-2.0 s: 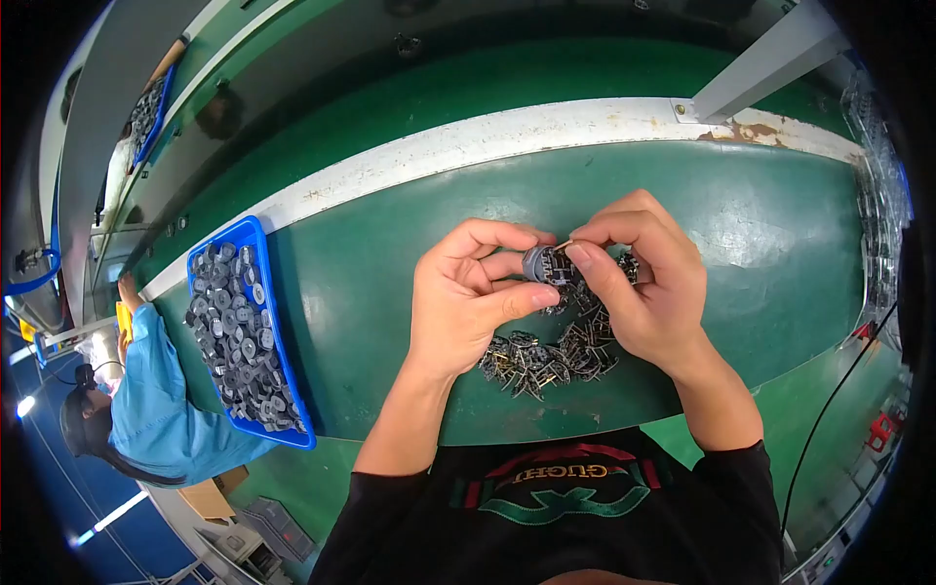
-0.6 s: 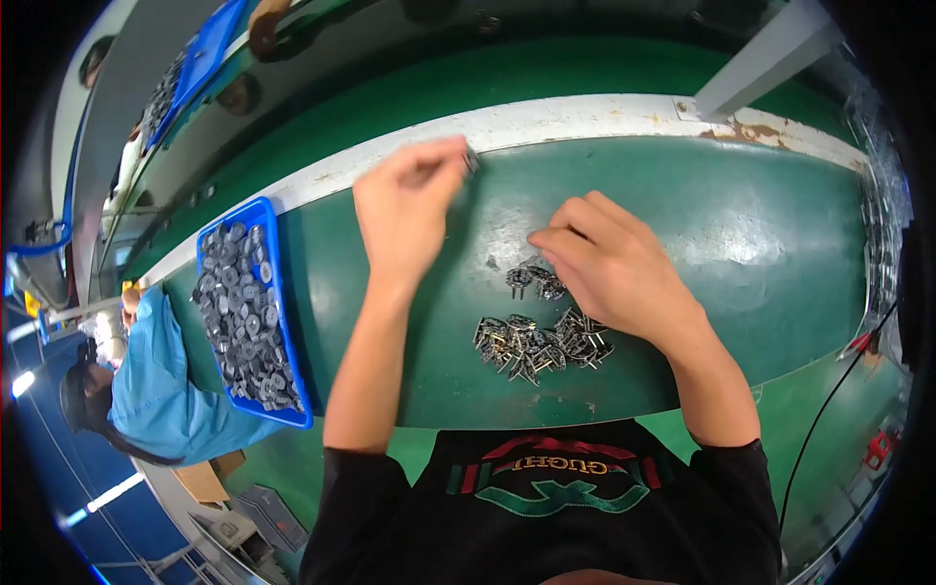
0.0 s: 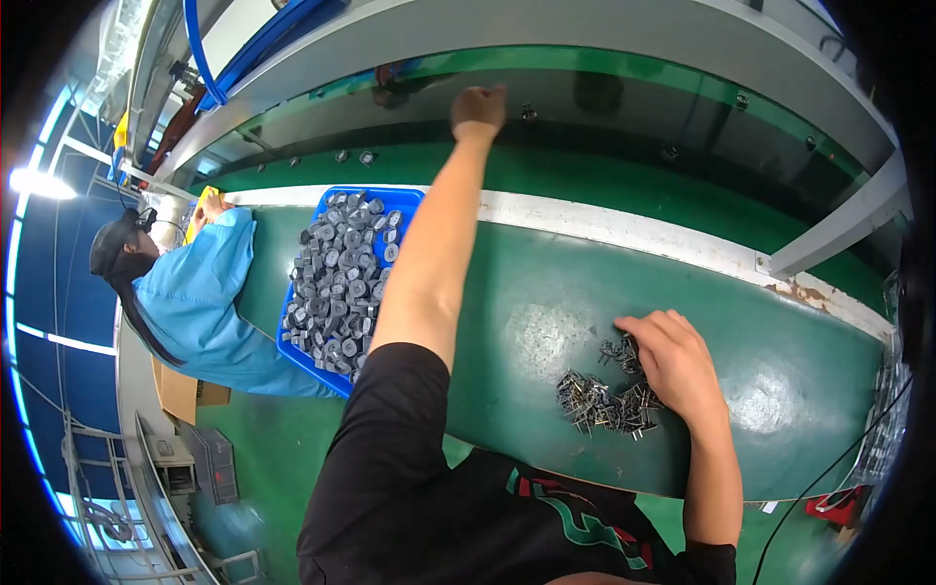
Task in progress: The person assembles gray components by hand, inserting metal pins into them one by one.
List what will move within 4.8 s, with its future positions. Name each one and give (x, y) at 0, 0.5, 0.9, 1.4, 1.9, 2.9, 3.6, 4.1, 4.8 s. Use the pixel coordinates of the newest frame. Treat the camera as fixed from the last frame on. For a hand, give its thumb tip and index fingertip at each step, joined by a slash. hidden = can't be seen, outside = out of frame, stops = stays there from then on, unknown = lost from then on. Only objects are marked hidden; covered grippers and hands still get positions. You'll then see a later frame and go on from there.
gray round plastic component: (367, 156) (469, 193) (636, 273) (645, 310) (642, 312) (645, 328) (605, 166) (581, 113) (581, 113)
gray round plastic component: (342, 155) (342, 155) (342, 155) (342, 155) (342, 155) (342, 155) (342, 155) (342, 155) (609, 262)
black insert with metal pins: hidden hidden (645, 330) (674, 322) (655, 312) (651, 326) hidden hidden hidden
left hand: (501, 86)/(492, 101) (415, 146)/(405, 141) (627, 300)/(637, 259) (639, 342)/(649, 293) (640, 339)/(640, 290) (643, 347)/(654, 304) (600, 163)/(600, 142) (519, 94)/(517, 99) (615, 279)/(621, 230)
right hand: (642, 342)/(634, 332) (648, 353)/(641, 344) (654, 349)/(655, 339) (677, 329)/(686, 324) (661, 323)/(665, 298) (658, 333)/(664, 302) (664, 344)/(664, 328) (661, 360)/(646, 341) (678, 327)/(670, 304)

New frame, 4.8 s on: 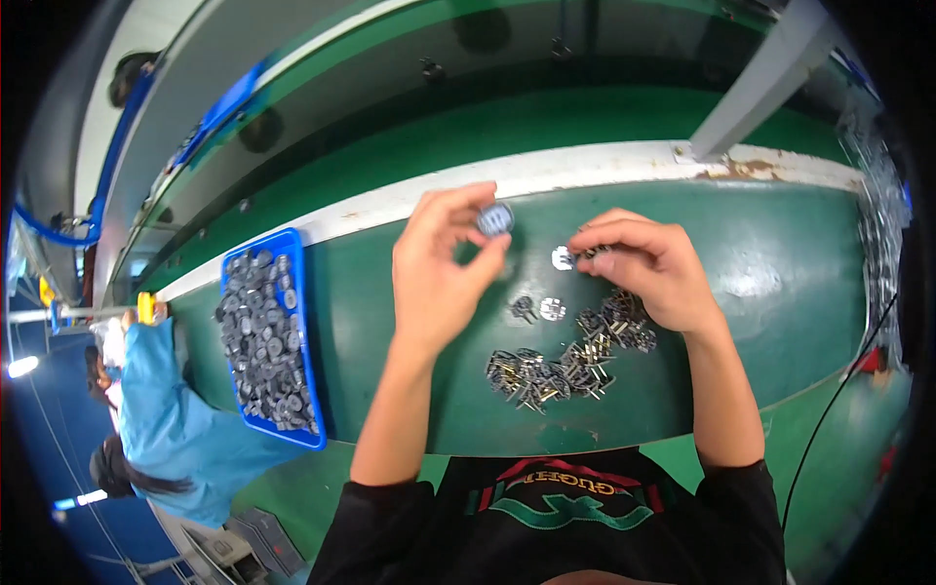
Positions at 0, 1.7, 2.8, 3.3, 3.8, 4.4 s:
gray round plastic component: (494, 219) (534, 274) (610, 55) stops
gray round plastic component: (228, 214) (228, 214) (228, 214) (395, 166) (544, 281) (547, 285)
black insert with metal pins: (588, 254) (557, 278) hidden hidden hidden hidden
left hand: (502, 239)/(485, 183) (560, 304)/(546, 258) (341, 107)/(323, 104) (403, 173)/(393, 153) (553, 305)/(549, 250) (560, 313)/(551, 262)
right hand: (596, 264)/(576, 242) (567, 274)/(568, 265) (581, 270)/(585, 263) (584, 258)/(591, 252) (577, 265)/(581, 252) (573, 274)/(571, 260)

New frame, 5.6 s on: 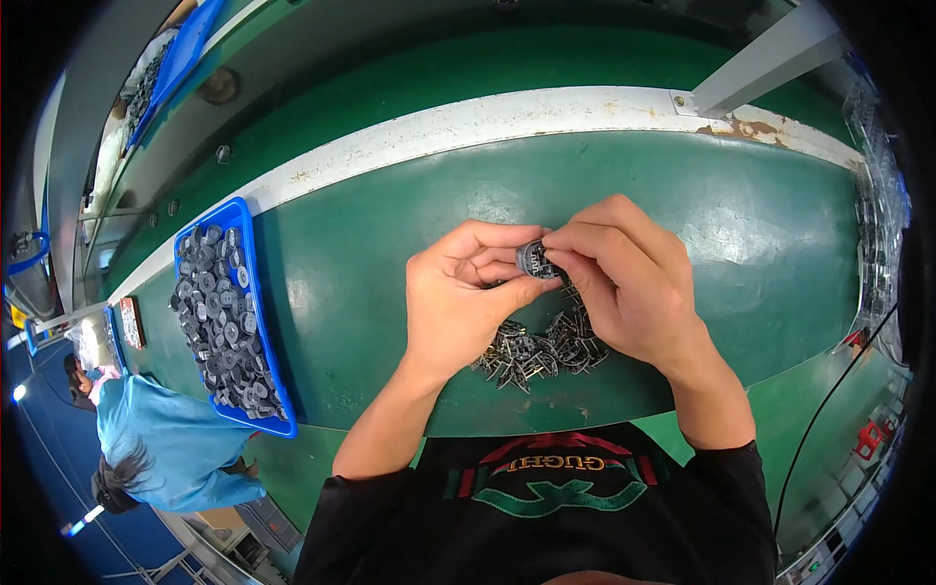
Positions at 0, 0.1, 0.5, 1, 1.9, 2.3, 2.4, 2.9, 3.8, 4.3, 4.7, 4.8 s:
gray round plastic component: (535, 260) (540, 264) (534, 264) (413, 49) outside stops
gray round plastic component: (222, 152) (222, 152) (222, 152) (222, 152) (300, 107) (518, 225) (523, 238) (544, 250) (491, 150) (371, 23) stops
gray round plastic component: (173, 208) (173, 208) (173, 208) (173, 208) (173, 208) (173, 208) (173, 208) (173, 208) (173, 208) (173, 208) (234, 127) (246, 114)
black insert with metal pins: hidden hidden hidden hidden (538, 271) (540, 247) (542, 250) (552, 249) hidden hidden hidden hidden
left hand: (543, 281)/(538, 233) (540, 282)/(536, 235) (538, 287)/(533, 235) (411, 58)/(407, 46) (316, 122)/(305, 106) (493, 232)/(515, 190) (510, 250)/(529, 204) (540, 285)/(541, 223) (481, 145)/(480, 122) (329, 21)/(321, 31) (262, 141)/(259, 127) (264, 134)/(262, 122)
right hand: (561, 249)/(562, 239) (560, 254)/(560, 241) (556, 260)/(549, 244) (543, 278)/(543, 255) (542, 276)/(542, 266) (553, 237)/(550, 229) (556, 237)/(556, 226) (573, 253)/(575, 235) (582, 239)/(554, 218) (550, 266)/(556, 258) (561, 259)/(565, 253) (563, 259)/(565, 251)

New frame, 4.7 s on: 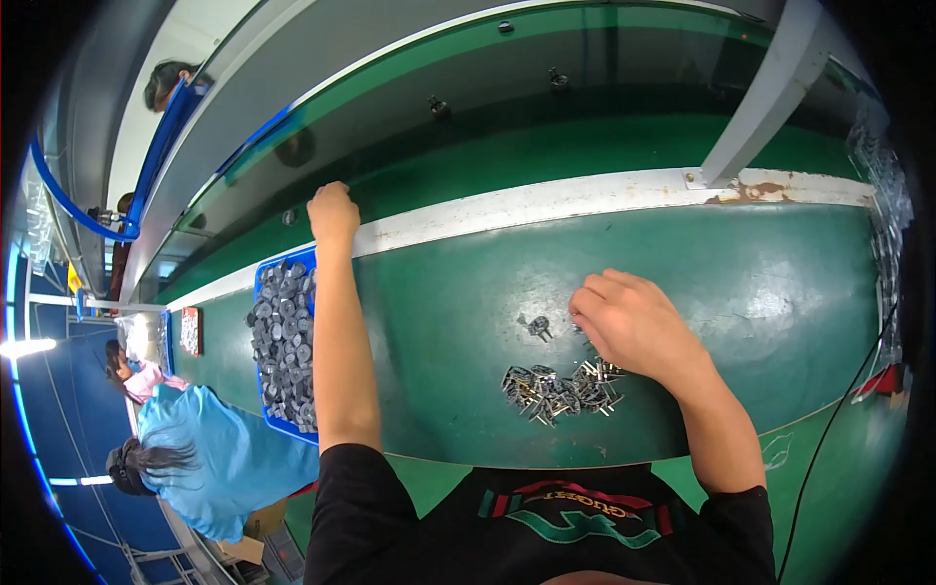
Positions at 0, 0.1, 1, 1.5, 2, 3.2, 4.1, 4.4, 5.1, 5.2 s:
gray round plastic component: (344, 187) (351, 181) (673, 234) (652, 256) (651, 258) hidden (563, 115) stops
gray round plastic component: (288, 216) (288, 216) (288, 216) (288, 216) (288, 216) hidden (582, 270) (561, 283) (545, 274) (550, 273)
black insert with metal pins: hidden hidden (635, 255) (636, 268) (618, 273) hidden hidden hidden hidden hidden
black insert with metal pins: hidden hidden hidden hidden hidden hidden (602, 275) (592, 293) (581, 298) (585, 298)
left hand: (347, 201)/(344, 188) (349, 194)/(347, 184) (582, 229)/(603, 215) (582, 257)/(606, 236) (591, 287)/(600, 253) (662, 42)/(661, 40) (557, 245)/(583, 257) (543, 281)/(580, 270) (527, 287)/(566, 271) (526, 286)/(564, 270)
right hand: (588, 319)/(591, 313) (590, 319)/(591, 312) (642, 251)/(647, 240) (646, 266)/(654, 250) (625, 281)/(631, 262) (620, 285)/(626, 283) (594, 290)/(600, 259) (580, 314)/(581, 270) (592, 330)/(580, 306) (595, 324)/(585, 299)

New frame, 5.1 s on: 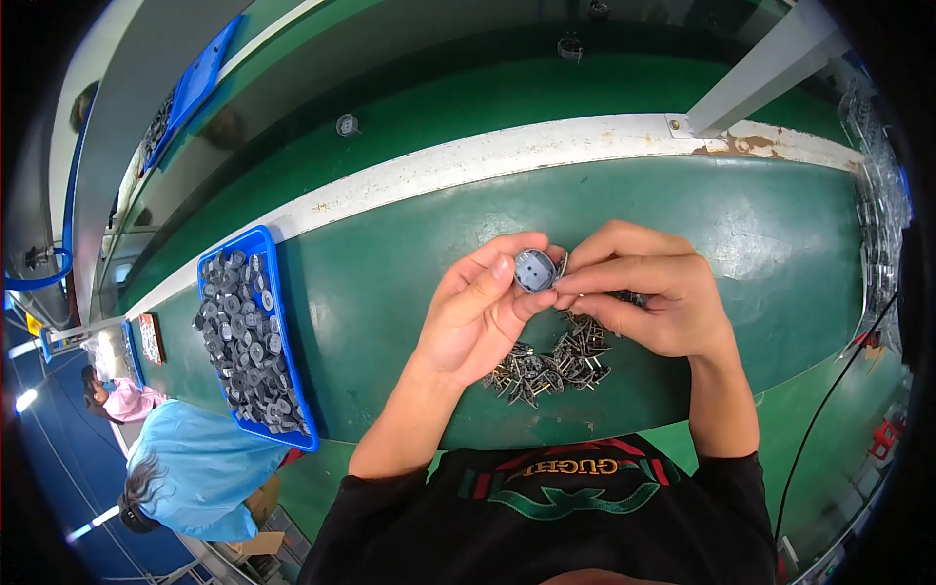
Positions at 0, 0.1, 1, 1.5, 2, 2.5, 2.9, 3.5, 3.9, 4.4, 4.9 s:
gray round plastic component: (534, 269) (536, 268) (562, 277) (337, 104) (428, 64) stops
gray round plastic component: (347, 126) (347, 126) (347, 126) (347, 126) (447, 93) (528, 236) (506, 278) (544, 273) (540, 294) (582, 326) (568, 330)
black insert with metal pins: hidden hidden hidden hidden hidden (558, 266) (542, 248) (551, 258) (556, 267) (562, 279) (568, 290)
left hand: (495, 258)/(541, 236) (494, 257)/(539, 234) (535, 292)/(539, 249) (336, 102)/(333, 97) (440, 108)/(433, 74) (503, 233)/(504, 193) (505, 265)/(515, 222) (476, 271)/(511, 233) (424, 259)/(460, 238) (442, 250)/(478, 229) (514, 290)/(512, 239)
right hand: (577, 306)/(564, 282) (581, 299)/(570, 274) (572, 279)/(573, 256) (550, 317)/(544, 311) (552, 317)/(531, 303) (554, 290)/(564, 264) (552, 270)/(547, 250) (569, 289)/(546, 264) (534, 312)/(525, 299) (537, 319)/(535, 295) (557, 315)/(572, 293)

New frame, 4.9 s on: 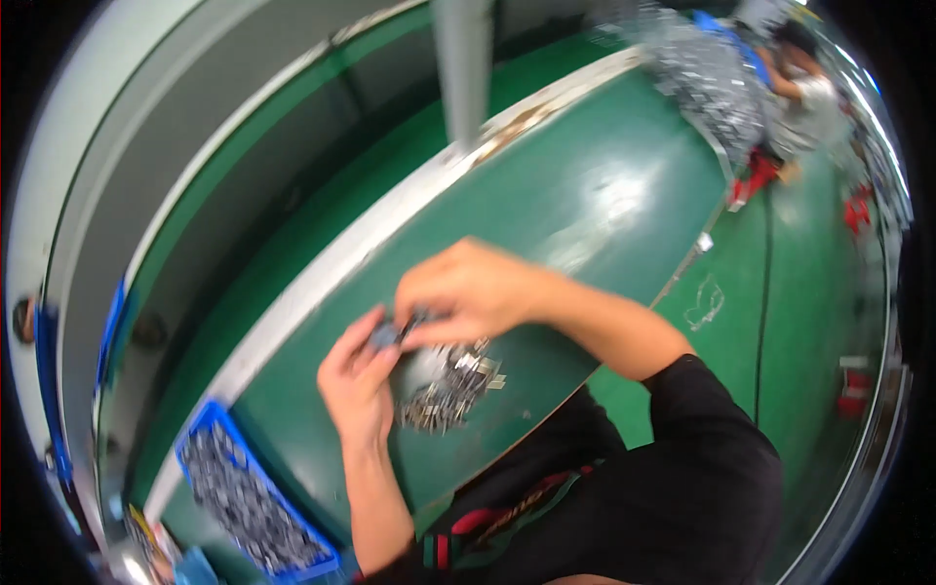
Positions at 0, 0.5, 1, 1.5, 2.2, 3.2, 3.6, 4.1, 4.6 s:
gray round plastic component: (385, 335) (383, 338) (370, 325) (226, 228) (222, 240) (222, 240) (222, 240) hidden hidden
gray round plastic component: hidden hidden hidden hidden (218, 426) (393, 323) (411, 336) (397, 339) (289, 279)
black insert with metal pins: hidden hidden hidden hidden (440, 320) (407, 315) (404, 329) (394, 336) hidden
left hand: (397, 347)/(377, 313) (414, 357)/(388, 319) (381, 331)/(369, 308) (230, 228)/(225, 232) (227, 429)/(218, 418) (403, 338)/(381, 298) (431, 348)/(399, 320) (419, 352)/(386, 326) (283, 281)/(278, 265)
right hand: (419, 342)/(419, 321) (408, 325)/(400, 310) (409, 317)/(390, 311) (456, 350)/(454, 335) (440, 335)/(423, 324) (416, 304)/(414, 294) (412, 321)/(410, 310) (402, 325)/(401, 314) (429, 341)/(424, 332)

